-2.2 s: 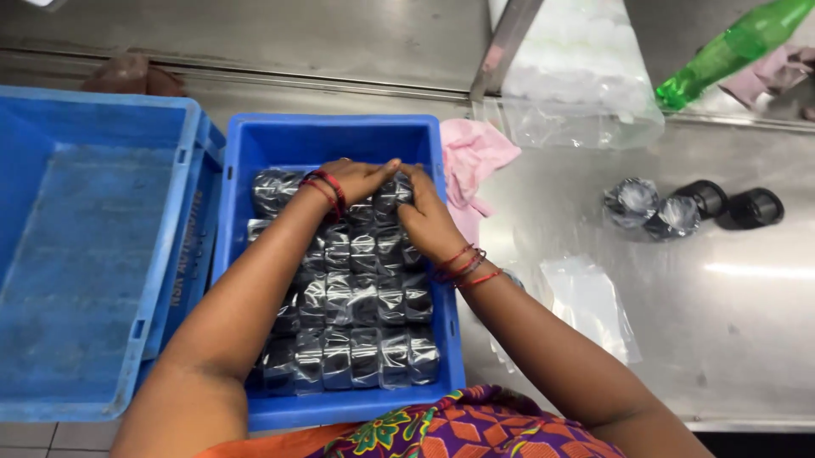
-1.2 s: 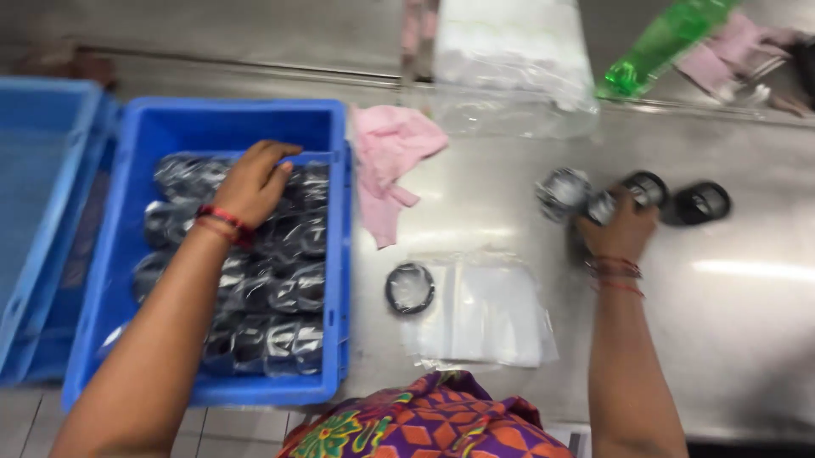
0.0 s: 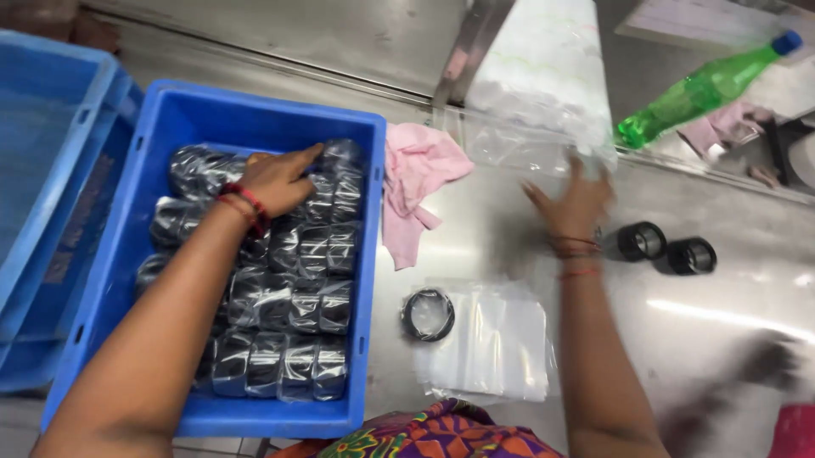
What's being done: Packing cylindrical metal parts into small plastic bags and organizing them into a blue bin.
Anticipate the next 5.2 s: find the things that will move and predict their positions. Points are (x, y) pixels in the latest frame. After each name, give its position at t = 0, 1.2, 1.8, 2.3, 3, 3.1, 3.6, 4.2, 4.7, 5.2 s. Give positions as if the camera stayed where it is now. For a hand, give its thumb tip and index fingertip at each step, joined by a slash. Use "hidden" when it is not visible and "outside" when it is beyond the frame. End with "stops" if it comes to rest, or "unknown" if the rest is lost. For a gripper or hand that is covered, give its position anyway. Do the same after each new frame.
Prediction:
black cylindrical metal part: (639, 240) (639, 240) (640, 224) (616, 289) (569, 324) (572, 318) (565, 323) (623, 291) (604, 246) (604, 246)
black cylindrical metal part: (689, 256) (689, 256) (689, 256) (689, 256) (689, 256) (689, 256) (689, 256) (689, 256) (661, 258) (563, 326)
left hand: (311, 187)/(320, 143) (306, 175)/(285, 143) (500, 343)/(506, 331) (523, 337)/(519, 329) (545, 318)/(543, 313) (568, 317)/(565, 312) (556, 331)/(548, 307) (544, 331)/(541, 318) (539, 322)/(534, 321) (537, 314)/(535, 312)
right hand: (521, 189)/(559, 160) (447, 235)/(434, 224) (615, 241)/(656, 194) (583, 308)/(605, 265) (573, 318)/(564, 296) (591, 324)/(575, 295) (546, 314)/(555, 305) (599, 303)/(617, 286) (634, 281)/(656, 240) (572, 316)/(564, 294)

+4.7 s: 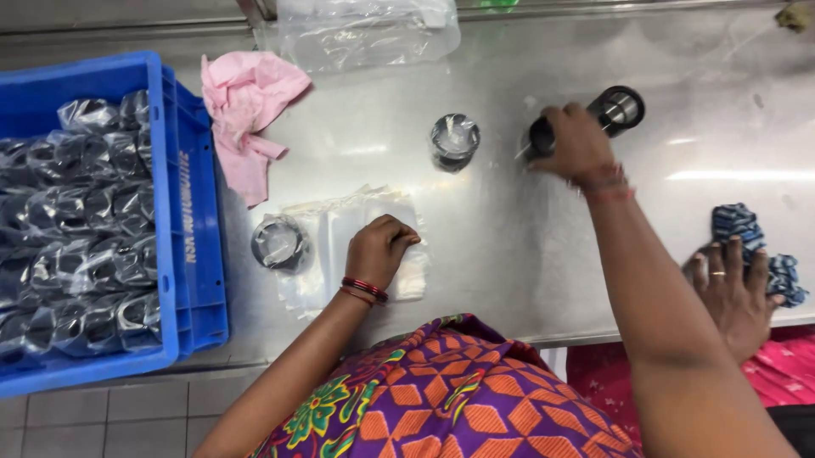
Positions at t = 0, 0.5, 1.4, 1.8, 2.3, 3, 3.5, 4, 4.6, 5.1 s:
black cylindrical metal part: (546, 135) (412, 237) (423, 228) (494, 183) (499, 147) stops
black cylindrical metal part: (618, 109) (618, 109) (618, 109) (618, 109) (592, 136) (484, 196) (395, 245) (393, 234) (477, 188) (495, 190)
bagged black cylindrical part: (278, 243) (278, 243) (278, 243) (278, 243) (278, 243) (278, 243) (278, 243) (278, 243) (261, 248) (281, 238)
left hand: (414, 239)/(410, 240) (395, 231)/(393, 230) (418, 231)/(412, 215) (411, 257)/(406, 239) (410, 241)/(405, 241) (395, 230)/(390, 226) (395, 259)/(384, 226) (384, 252)/(376, 224) (267, 259)/(235, 219) (311, 252)/(270, 218)
right hand: (532, 169)/(544, 115) (435, 224)/(442, 204) (434, 258)/(430, 223) (479, 202)/(502, 179) (566, 164)/(597, 118) (437, 245)/(419, 211) (393, 251)/(406, 231) (390, 251)/(397, 225) (486, 213)/(488, 185) (361, 295)/(353, 238)

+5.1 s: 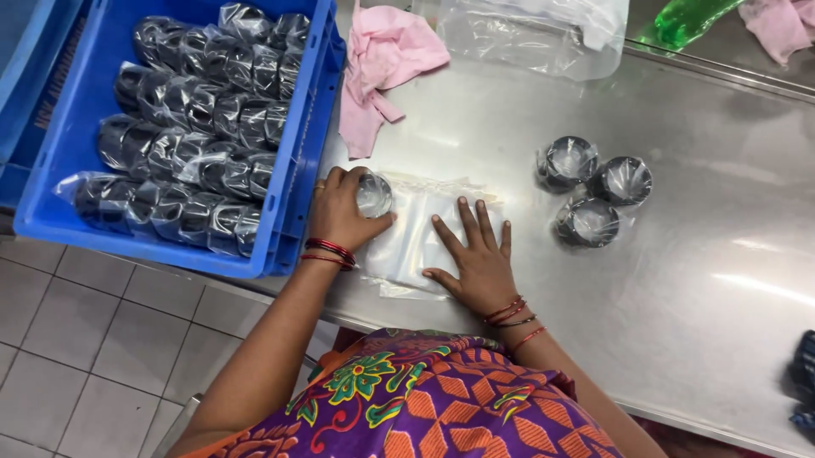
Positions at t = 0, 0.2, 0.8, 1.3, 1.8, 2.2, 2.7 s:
black cylindrical metal part: (588, 221) (588, 221) (571, 226) (585, 228) (602, 224) (601, 212) (419, 217)
bagged black cylindrical part: (371, 195) (383, 182) (469, 210) (238, 27) (213, 41) (209, 40) (185, 47)
left hand: (390, 218)/(363, 172) (397, 181)/(383, 171) (460, 177)/(476, 194) (284, 60)/(246, 12) (250, 67)/(175, 15) (251, 51)/(172, 17) (236, 127)/(159, 66)
right hand: (423, 274)/(434, 218) (426, 275)/(436, 220) (531, 238)/(593, 202) (549, 235)/(608, 210) (568, 227)/(621, 203) (569, 216)/(622, 194) (409, 238)/(416, 186)

